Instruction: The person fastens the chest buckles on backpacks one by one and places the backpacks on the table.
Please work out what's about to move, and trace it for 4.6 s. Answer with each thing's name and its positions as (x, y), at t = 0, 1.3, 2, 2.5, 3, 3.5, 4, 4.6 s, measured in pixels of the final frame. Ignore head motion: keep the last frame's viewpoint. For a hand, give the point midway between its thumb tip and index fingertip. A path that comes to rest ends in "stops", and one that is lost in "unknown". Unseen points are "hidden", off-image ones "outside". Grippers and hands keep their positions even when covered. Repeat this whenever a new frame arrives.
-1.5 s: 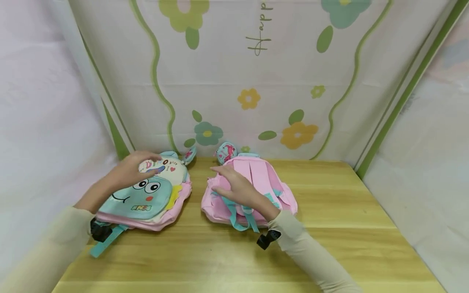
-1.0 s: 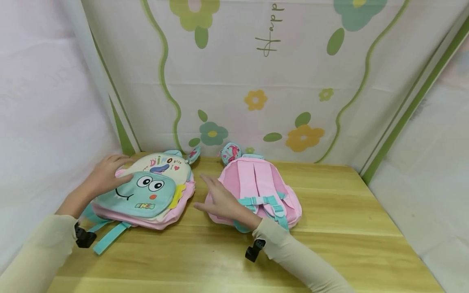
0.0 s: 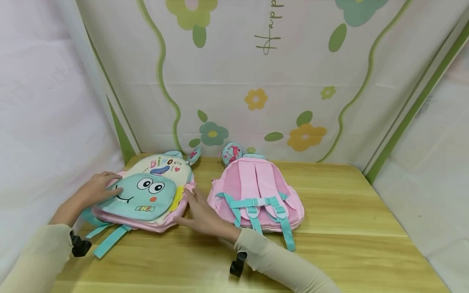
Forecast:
pink and teal dinosaur backpack: (146, 192) (147, 193) (149, 194) (151, 194) (155, 194) (163, 193) (171, 190) (179, 189)
left hand: (119, 185) (118, 190) (119, 198) (121, 200) (122, 203) (131, 205) (141, 202) (154, 203)
right hand: (177, 204) (178, 203) (183, 202) (184, 197) (190, 189) (195, 180) (196, 168) (191, 160)

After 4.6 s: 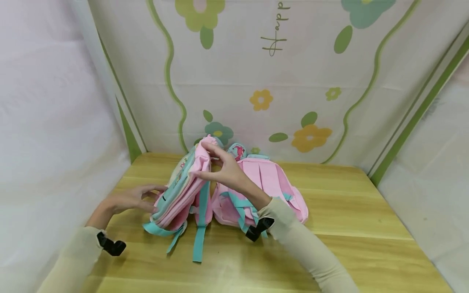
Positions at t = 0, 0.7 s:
pink and teal dinosaur backpack: (185, 187) (195, 183)
left hand: (160, 201) (177, 202)

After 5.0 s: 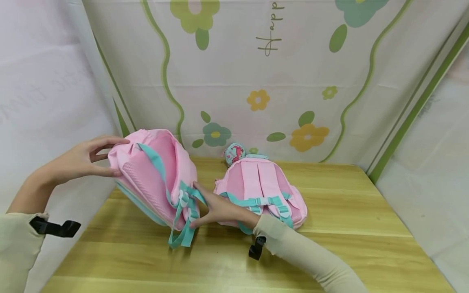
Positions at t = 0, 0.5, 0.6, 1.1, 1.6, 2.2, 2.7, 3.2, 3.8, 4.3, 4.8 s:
pink and teal dinosaur backpack: (155, 177) (151, 178) (150, 178) (147, 181) (148, 185) (157, 189) (160, 192) (165, 191) stops
left hand: (120, 159) (113, 162) (112, 163) (104, 172) (103, 180) (115, 188) (115, 196) (120, 200) (124, 203) (125, 203) (128, 197)
right hand: (189, 203) (187, 207) (187, 207) (186, 210) (186, 211) (190, 213) (190, 212) stops

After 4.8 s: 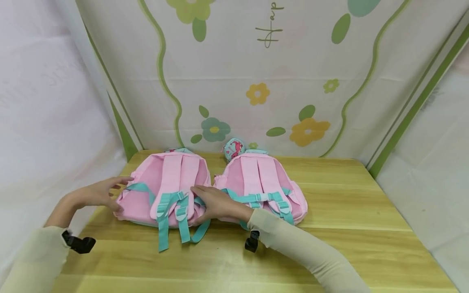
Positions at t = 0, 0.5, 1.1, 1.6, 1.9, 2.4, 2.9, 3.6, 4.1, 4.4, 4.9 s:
left hand: (125, 195) (156, 180) (181, 195) (182, 196) (179, 194) (167, 185) (153, 178) (155, 182) stops

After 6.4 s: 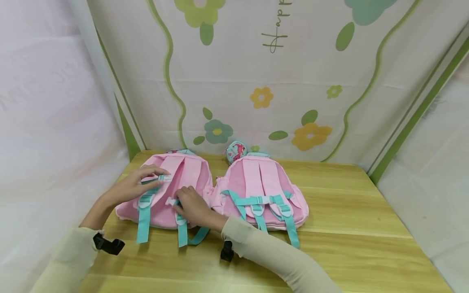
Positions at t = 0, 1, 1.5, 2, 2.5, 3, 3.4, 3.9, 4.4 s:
right hand: (172, 204) (178, 193) (184, 185) (182, 186) (180, 187) stops

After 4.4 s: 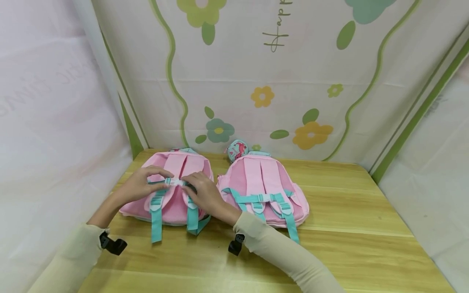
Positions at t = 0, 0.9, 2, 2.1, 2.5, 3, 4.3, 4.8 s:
left hand: (169, 183) (170, 185) (169, 186) (169, 186) (169, 186) (170, 185) (166, 194) (167, 198)
right hand: (179, 184) (179, 185) (179, 185) (179, 186) (179, 185) (178, 185) (172, 195) (173, 199)

